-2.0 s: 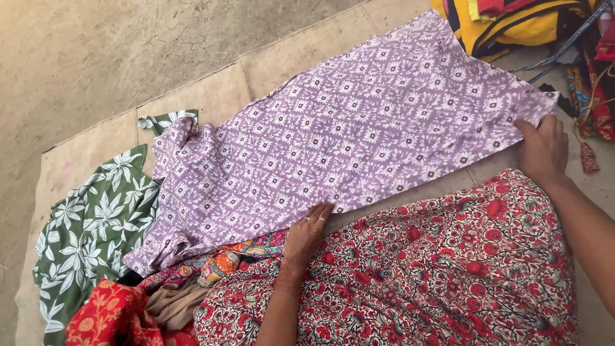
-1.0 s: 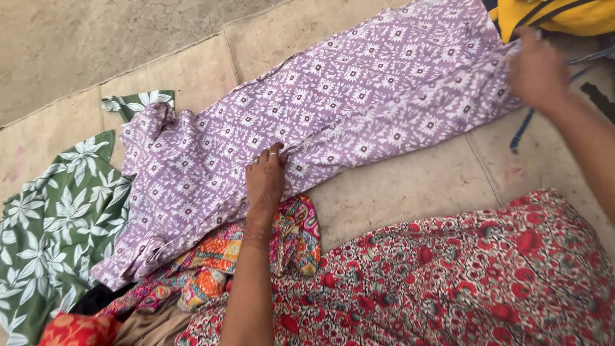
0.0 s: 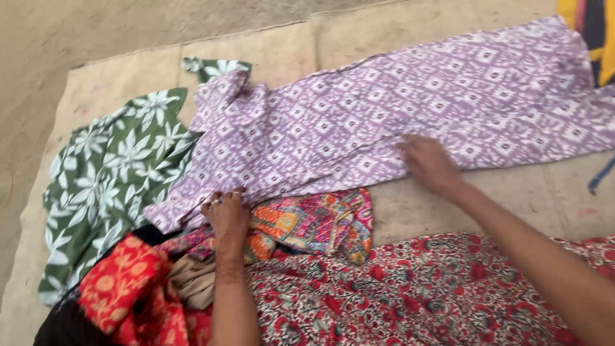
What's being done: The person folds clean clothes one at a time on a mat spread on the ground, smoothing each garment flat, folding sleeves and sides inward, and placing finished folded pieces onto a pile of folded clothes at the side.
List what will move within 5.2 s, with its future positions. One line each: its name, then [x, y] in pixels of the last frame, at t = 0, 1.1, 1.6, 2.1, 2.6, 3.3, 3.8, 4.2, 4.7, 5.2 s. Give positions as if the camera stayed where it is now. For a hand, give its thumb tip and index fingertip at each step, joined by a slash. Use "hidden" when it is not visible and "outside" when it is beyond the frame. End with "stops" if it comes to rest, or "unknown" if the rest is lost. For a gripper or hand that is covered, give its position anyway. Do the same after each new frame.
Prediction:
purple and white patterned kurta: [370, 120] [322, 124] [323, 132] [331, 130] [341, 141] [290, 131] [294, 137] [286, 167] [315, 145] [358, 131]
left hand: [245, 203]/[241, 188] [224, 166]/[198, 158] [211, 174]/[186, 186] [195, 192]/[178, 199] [201, 225]/[170, 224] [195, 206]/[182, 207] [173, 207]/[169, 207] [193, 197]/[184, 191] [241, 196]/[233, 191] [214, 204]/[202, 203]
right hand: [408, 156]/[401, 146] [276, 161]/[275, 142] [280, 190]/[266, 177] [329, 193]/[304, 176] [351, 206]/[321, 197] [200, 144]/[187, 129] [249, 116]/[251, 110] [226, 96]/[229, 89] [325, 122]/[321, 124] [315, 152]/[324, 156]

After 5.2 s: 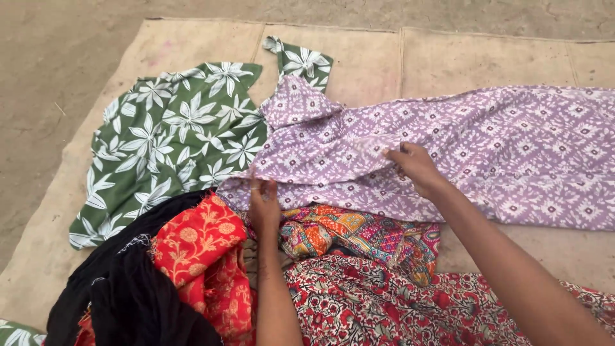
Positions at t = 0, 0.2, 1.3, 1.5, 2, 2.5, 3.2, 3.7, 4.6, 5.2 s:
purple and white patterned kurta: [442, 144] [445, 156] [438, 153] [448, 160] [476, 162] [473, 169] [472, 170] [489, 185] [448, 187] [399, 135]
left hand: [270, 180]/[254, 177] [261, 189]/[248, 189] [402, 226]/[395, 195] [402, 229]/[393, 200] [418, 229]/[420, 197] [436, 226]/[423, 201] [438, 230]/[428, 206] [449, 252]/[446, 227] [370, 215]/[366, 192] [272, 127]/[261, 126]
right hand: [386, 155]/[390, 161] [416, 196]/[417, 187] [442, 197]/[449, 183] [500, 177]/[503, 170] [565, 216]/[566, 200] outside outside outside [448, 237]/[443, 215] [321, 118]/[320, 95]

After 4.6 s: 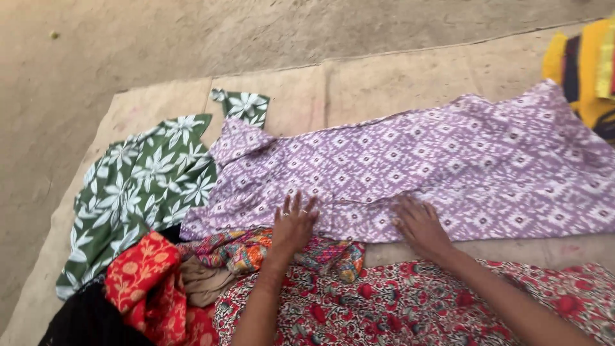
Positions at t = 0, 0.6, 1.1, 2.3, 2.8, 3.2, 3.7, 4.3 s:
purple and white patterned kurta: [384, 178] [329, 139] [303, 153] [323, 142] [314, 148] [309, 149] [326, 159] [344, 164]
left hand: [318, 215]/[314, 194] [217, 151]/[213, 151] [201, 161]/[211, 158] [217, 153]/[201, 146] [196, 147]/[204, 153] [196, 178]/[187, 172] [214, 153]/[199, 149] [207, 175]/[205, 160]
right hand: [392, 223]/[387, 204] [266, 136]/[261, 116] [232, 47]/[233, 48] [274, 125]/[278, 127] [245, 139]/[243, 134] [243, 171]/[231, 164] [281, 163]/[270, 155] [282, 162]/[275, 154]

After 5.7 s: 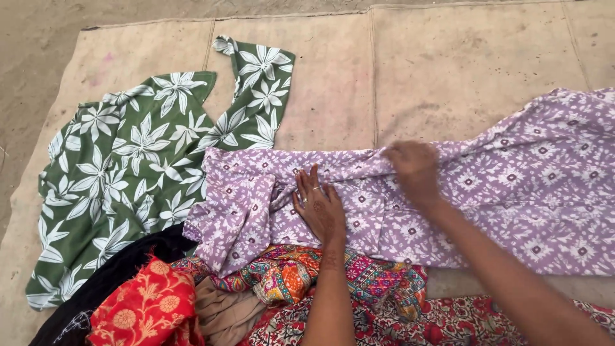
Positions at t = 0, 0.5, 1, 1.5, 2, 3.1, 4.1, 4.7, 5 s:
purple and white patterned kurta: [399, 211] [434, 213] [493, 209] [501, 199] [477, 207] [497, 198] [502, 207] [530, 209] [535, 210]
left hand: [329, 182]/[315, 168] [323, 188]/[326, 181] [445, 211]/[438, 186] [445, 210]/[433, 191] [442, 213]/[433, 192] [512, 228]/[508, 208] [562, 238]/[558, 224] [574, 223]/[556, 210] outside/[577, 177]
right hand: [394, 159]/[385, 154] [450, 202]/[443, 181] [439, 195]/[441, 169] [459, 190]/[454, 171] [555, 163]/[544, 152] [581, 186]/[590, 169] outside outside outside

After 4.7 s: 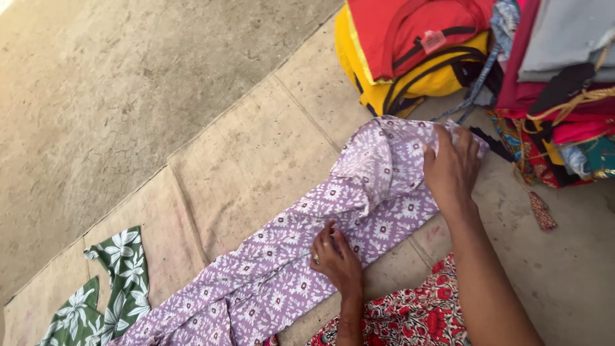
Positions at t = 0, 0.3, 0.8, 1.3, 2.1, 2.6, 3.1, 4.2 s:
purple and white patterned kurta: [303, 240] [304, 240] [318, 225] [315, 226] [289, 235] [277, 267] [225, 294] outside
left hand: [340, 227]/[337, 217] [346, 163]/[342, 180] [435, 185]/[431, 150] [431, 210]/[407, 180] [373, 255]/[351, 227] outside outside outside
right hand: [424, 154]/[434, 130] [399, 134]/[407, 108] [448, 116]/[453, 113] [437, 135]/[453, 118] [365, 181]/[369, 148] [280, 285]/[272, 256] [235, 325]/[228, 289] [122, 344]/[128, 325]

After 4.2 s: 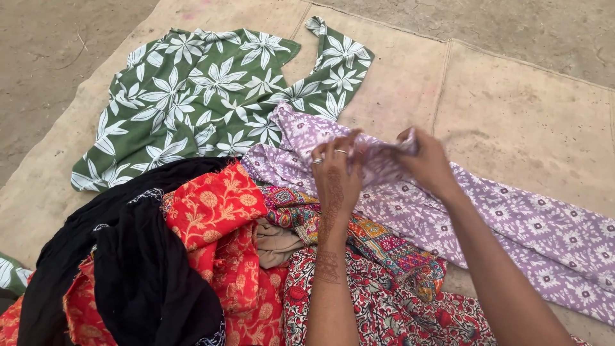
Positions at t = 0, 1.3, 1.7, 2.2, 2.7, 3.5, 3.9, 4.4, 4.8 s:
purple and white patterned kurta: [423, 207] [489, 229] [506, 235] [530, 241] [530, 241] [469, 226] [460, 221] stops
left hand: [361, 147]/[356, 137] [419, 229]/[408, 195] [530, 297]/[524, 258] [558, 292]/[539, 250] [547, 290]/[534, 249] [544, 248]/[478, 215] [496, 237]/[458, 226] [495, 219]/[448, 210] [483, 223]/[448, 212]
right hand: [389, 150]/[397, 143] [486, 261]/[494, 232] [597, 289]/[595, 284] outside outside [523, 299]/[518, 260] [590, 271]/[600, 244] outside [595, 228]/[590, 222]

